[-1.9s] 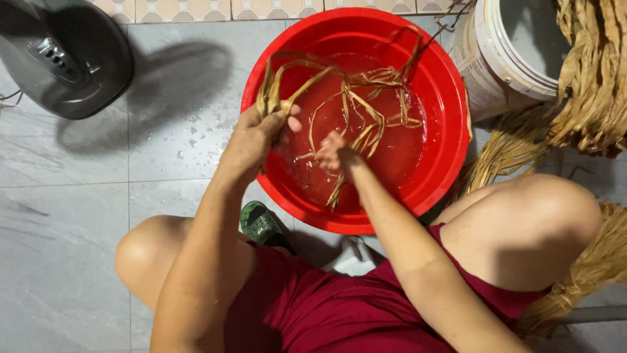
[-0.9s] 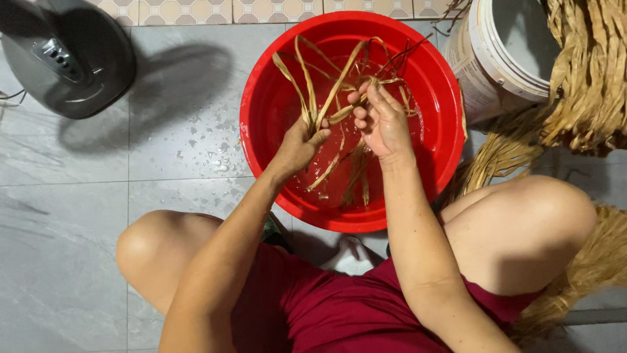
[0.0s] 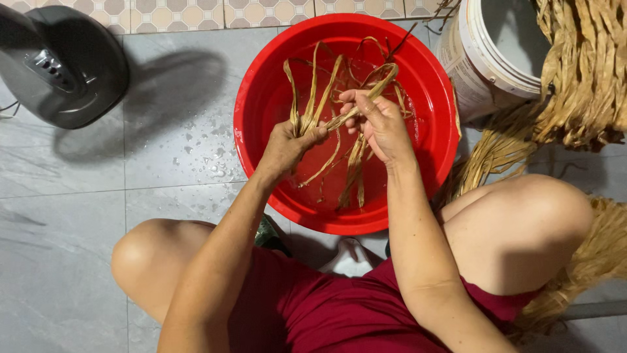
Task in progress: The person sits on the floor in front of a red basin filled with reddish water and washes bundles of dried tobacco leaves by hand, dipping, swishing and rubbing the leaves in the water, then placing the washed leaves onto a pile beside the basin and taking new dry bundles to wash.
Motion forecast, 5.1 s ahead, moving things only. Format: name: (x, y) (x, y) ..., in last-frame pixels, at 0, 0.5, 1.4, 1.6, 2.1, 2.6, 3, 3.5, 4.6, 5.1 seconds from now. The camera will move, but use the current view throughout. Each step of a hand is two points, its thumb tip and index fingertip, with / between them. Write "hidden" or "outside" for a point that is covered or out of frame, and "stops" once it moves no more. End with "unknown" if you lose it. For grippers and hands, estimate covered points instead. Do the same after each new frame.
bunch of wet tan leaf strips: (309, 103) (294, 99) (308, 93) (319, 99) (318, 104) (319, 103) (314, 100) (283, 90) (263, 89) (274, 89)
thin dark leaf scrap: hidden hidden hidden hidden hidden hidden hidden hidden (369, 120) (509, 105)
left hand: (323, 128)/(323, 130) (308, 114)/(311, 117) (323, 120)/(323, 112) (336, 131)/(334, 120) (332, 132)/(336, 117) (332, 134)/(334, 122) (324, 117)/(327, 115) (291, 97)/(297, 96) (267, 85)/(275, 81) (276, 92)/(284, 90)
right hand: (363, 98)/(348, 99) (371, 95)/(352, 98) (353, 115)/(347, 105) (344, 120)/(339, 104) (345, 128)/(339, 102) (337, 123)/(336, 116) (337, 128)/(338, 126) (365, 110)/(357, 108) (379, 110)/(375, 115) outside

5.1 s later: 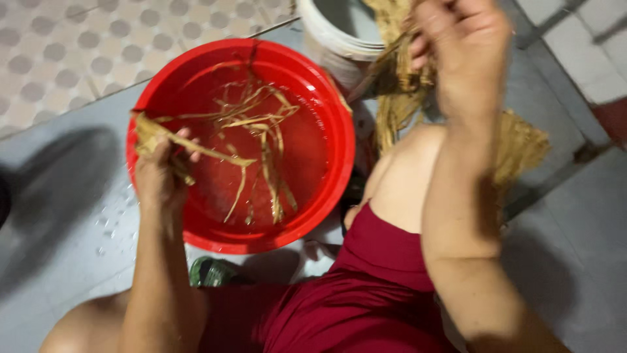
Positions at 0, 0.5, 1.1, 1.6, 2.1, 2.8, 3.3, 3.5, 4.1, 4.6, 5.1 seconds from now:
bunch of wet tan leaf strips: (157, 135) (170, 143) (188, 136) (212, 147) (170, 151) (191, 152) (208, 148) (211, 143) (153, 144) (188, 152) (195, 152)
thin dark leaf scrap: (377, 69) (451, 105) stops
left hand: (159, 138)/(169, 133) (172, 141)/(179, 133) (201, 144)/(205, 139) (227, 175)/(231, 174) (189, 169)/(201, 178) (214, 172)/(219, 176) (223, 177)/(220, 176) (227, 176)/(225, 175) (156, 179)/(172, 181) (210, 170)/(210, 182) (216, 173)/(219, 175)
right hand: (425, 12)/(423, 23) (518, 112)/(517, 108) (353, 85)/(344, 87) (228, 169)/(227, 175) (261, 118)/(255, 126) (235, 191)/(238, 193) (229, 166)/(222, 168) (229, 160)/(226, 169) (304, 108)/(297, 106) (278, 170)/(282, 178) (267, 145)/(274, 149)

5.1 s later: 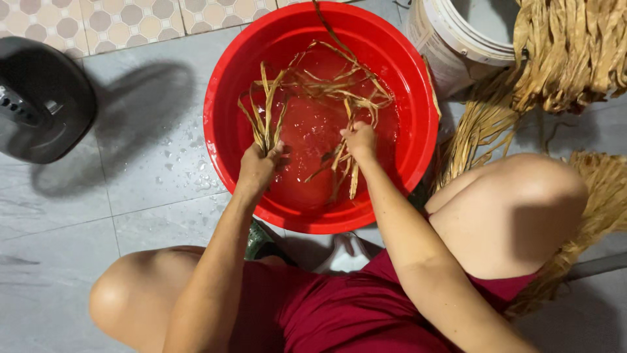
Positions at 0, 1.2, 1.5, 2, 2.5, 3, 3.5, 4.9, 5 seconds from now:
bunch of wet tan leaf strips: (266, 118) (221, 98) (276, 118) (270, 108) (273, 103) (290, 98) (302, 124) (267, 112) (266, 112)
left hand: (280, 144)/(282, 146) (231, 131)/(244, 132) (290, 135)/(296, 149) (293, 123)/(291, 140) (297, 125)/(298, 131) (305, 131)/(291, 120) (301, 161)/(300, 165) (282, 141)/(280, 136) (281, 145)/(277, 140)
right hand: (335, 126)/(341, 132) (371, 91)/(359, 99) (333, 136)/(337, 142) (327, 131)/(335, 136) (336, 105)/(340, 113) (309, 101)/(304, 101) (354, 96)/(348, 104) (288, 141)/(284, 141) (286, 143)/(281, 147)

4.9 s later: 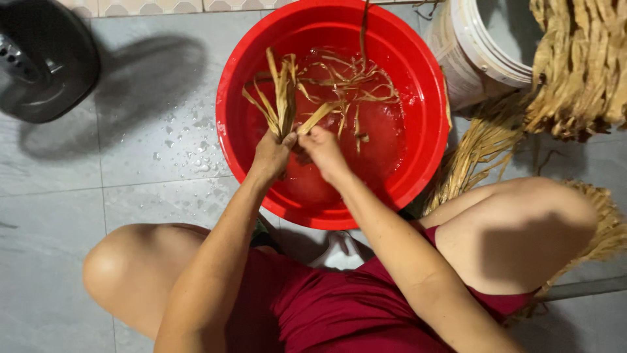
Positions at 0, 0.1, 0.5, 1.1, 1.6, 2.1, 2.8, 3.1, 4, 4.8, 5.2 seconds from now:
bunch of wet tan leaf strips: (282, 100) (281, 100) (300, 112) (243, 89) (261, 97) (295, 110) (238, 86) (270, 95) (261, 82) (263, 102) (298, 117)
left hand: (293, 131)/(291, 127) (292, 136)/(288, 131) (299, 154)/(295, 148) (239, 126)/(230, 148) (282, 126)/(272, 145) (316, 144)/(319, 143) (249, 122)/(248, 134) (290, 121)/(289, 137) (276, 119)/(275, 121) (270, 143)/(274, 156) (303, 159)/(297, 171)
right hand: (299, 132)/(294, 132) (297, 135)/(291, 138) (318, 127)/(315, 131) (429, 75)/(419, 76) (348, 164)/(346, 156) (332, 110)/(328, 118) (401, 95)/(385, 106) (295, 157)/(294, 159) (319, 137)/(313, 139) (404, 108)/(391, 108) (297, 138)/(287, 136)

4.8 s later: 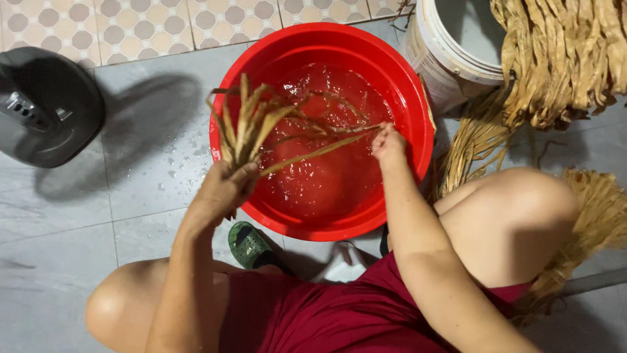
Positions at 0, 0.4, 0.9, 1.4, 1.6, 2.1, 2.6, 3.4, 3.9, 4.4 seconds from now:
bunch of wet tan leaf strips: (247, 126) (285, 136) (331, 170) (292, 129) (302, 134) (329, 150) (310, 135) (304, 133) (269, 112) (314, 110)
left hand: (257, 162)/(262, 175) (293, 175)/(290, 187) (311, 211)/(305, 218) (296, 185)/(298, 191) (314, 200)/(310, 210) (284, 201)/(290, 195) (317, 203)/(312, 210) (324, 205)/(320, 214) (288, 168)/(280, 155) (302, 184)/(299, 172)
right hand: (390, 116)/(377, 117) (286, 155)/(277, 154) (368, 107)/(363, 108) (286, 145)/(284, 150) (296, 145)/(296, 150) (399, 89)/(386, 91) (304, 143)/(301, 148) (302, 153)/(301, 155) (305, 140)/(294, 148) (349, 153)/(349, 154)

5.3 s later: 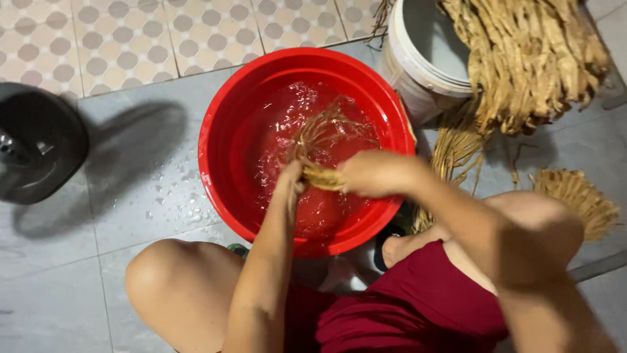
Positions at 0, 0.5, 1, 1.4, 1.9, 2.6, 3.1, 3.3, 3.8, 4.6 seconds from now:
bunch of wet tan leaf strips: (318, 172) (347, 57) (461, 17) outside (536, 9) outside stops
left hand: (294, 150)/(298, 164) (279, 150)/(291, 149) (284, 150)/(286, 150) (290, 152)/(291, 150) (301, 140)/(303, 133) (303, 168)/(296, 151) (303, 173)/(295, 155) stops
right hand: (350, 192)/(353, 187) outside unknown

